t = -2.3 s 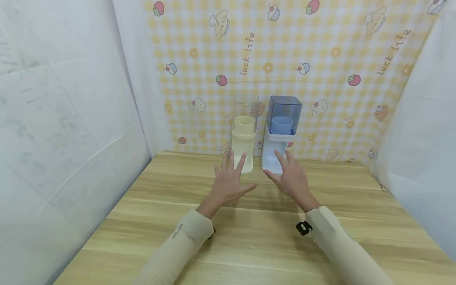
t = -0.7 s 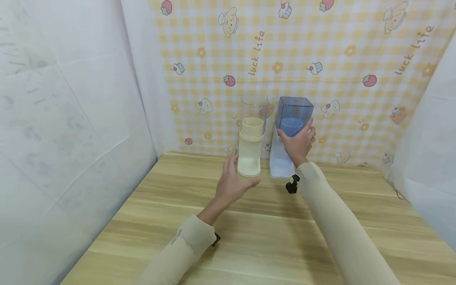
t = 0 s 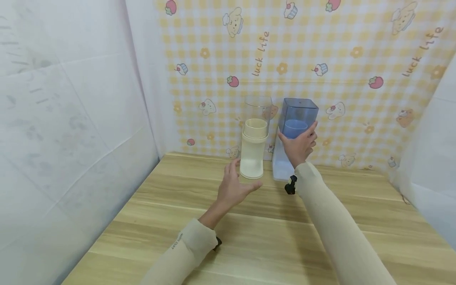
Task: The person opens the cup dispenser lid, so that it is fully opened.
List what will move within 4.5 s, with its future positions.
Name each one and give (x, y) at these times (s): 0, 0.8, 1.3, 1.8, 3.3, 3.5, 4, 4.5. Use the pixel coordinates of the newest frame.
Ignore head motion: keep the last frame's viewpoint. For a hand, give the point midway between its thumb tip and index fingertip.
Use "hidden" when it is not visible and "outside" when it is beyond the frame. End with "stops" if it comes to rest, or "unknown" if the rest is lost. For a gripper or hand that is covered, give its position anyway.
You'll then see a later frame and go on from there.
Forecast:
pale blue cup dispenser stand: (286, 153) (285, 156) (286, 163) (288, 174) (292, 221) (291, 224) (290, 227) (290, 227)
translucent blue square lid: (299, 118) (298, 121) (299, 127) (301, 136) (305, 174) (305, 178) stops
left hand: (249, 171) (249, 172) (252, 176) (254, 181) (267, 190) (270, 191) (276, 190) (281, 196)
right hand: (297, 125) (300, 130) (304, 137) (308, 146) (324, 192) (322, 196) stops

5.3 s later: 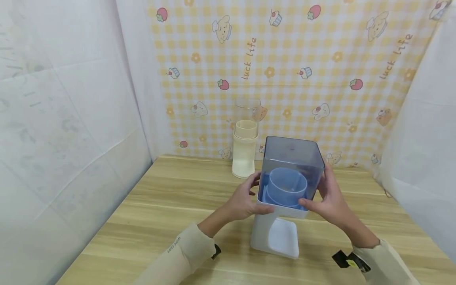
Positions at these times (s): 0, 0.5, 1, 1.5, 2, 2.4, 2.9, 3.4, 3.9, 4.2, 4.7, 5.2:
right hand: (305, 177) (306, 171) (305, 171) (304, 172) (304, 172) (303, 169) (301, 171) (303, 171) (305, 170) (306, 168) (306, 164) (306, 163)

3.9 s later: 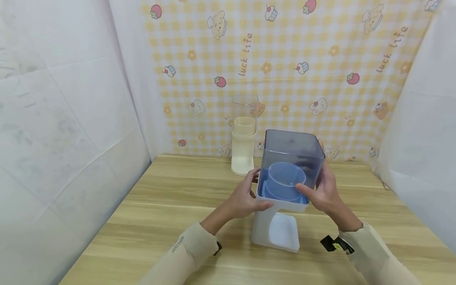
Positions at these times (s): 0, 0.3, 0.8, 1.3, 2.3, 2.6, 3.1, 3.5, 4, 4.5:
pale blue cup dispenser stand: (278, 210) (277, 209) (277, 209) (277, 208) (275, 201) (274, 197) (269, 192) (268, 187) (266, 179) (263, 177)
translucent blue square lid: (291, 165) (290, 164) (291, 162) (290, 161) (322, 151) (330, 160) (334, 174) (328, 191) (294, 212) (282, 221)
left hand: (267, 184) (267, 183) (266, 184) (267, 184) (262, 180) (260, 176) (256, 172) (256, 169) (253, 169) (250, 165)
right hand: (303, 164) (304, 163) (304, 159) (304, 158) (337, 153) (346, 160) (357, 172) (350, 187) (312, 207) (295, 215)

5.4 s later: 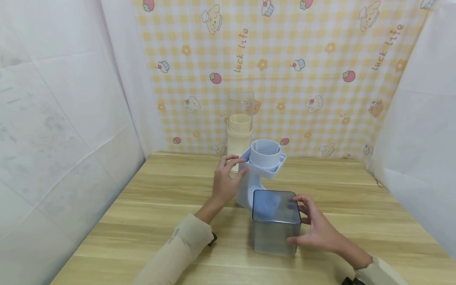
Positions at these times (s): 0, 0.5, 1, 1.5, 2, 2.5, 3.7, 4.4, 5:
pale blue cup dispenser stand: (259, 173) (260, 172) (262, 170) (263, 168) (262, 168) (263, 167) (266, 161) (270, 154) (271, 149)
translucent blue square lid: (276, 221) (275, 221) (273, 221) (271, 220) (272, 219) (272, 218) (272, 216) (275, 207) (275, 197)
left hand: (244, 165) (250, 166) (256, 165) (257, 162) (255, 160) (252, 158) (257, 149) (260, 143) (261, 139)
right hand: (289, 220) (287, 221) (285, 220) (283, 219) (283, 219) (283, 217) (280, 217) (282, 206) (283, 197)

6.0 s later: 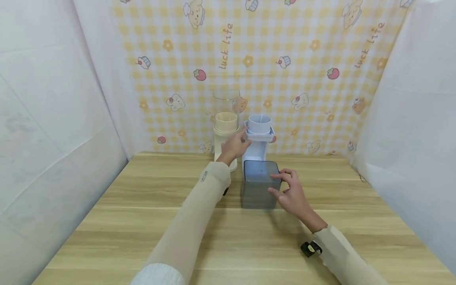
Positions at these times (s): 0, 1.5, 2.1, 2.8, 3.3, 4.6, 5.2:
pale blue cup dispenser stand: (257, 143) (260, 137) (251, 131) stops
translucent blue square lid: (261, 184) (263, 171) (260, 169) (243, 176) stops
left hand: (246, 133) (247, 131) (246, 136) (228, 149) (218, 144) (211, 153) (209, 158)
right hand: (267, 183) (267, 171) (267, 170) (271, 164) (261, 145) (221, 103) (219, 108)

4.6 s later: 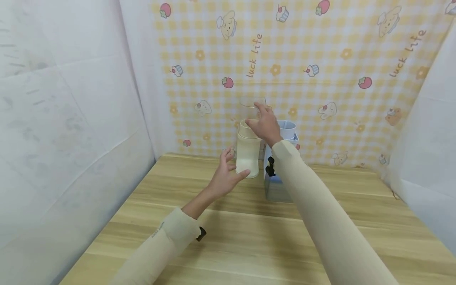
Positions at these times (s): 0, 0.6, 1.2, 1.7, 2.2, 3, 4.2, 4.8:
cream cup dispenser with clear lid: (249, 138) (247, 139) (244, 142) (243, 147) (243, 155) (244, 174) (249, 190) (248, 189)
left hand: (237, 158) (235, 163) (231, 163) (225, 163) (220, 166) (222, 171) (234, 188) (233, 189)
right hand: (248, 110) (246, 115) (243, 117) (244, 121) (248, 128) (255, 146) (261, 164) (256, 164)

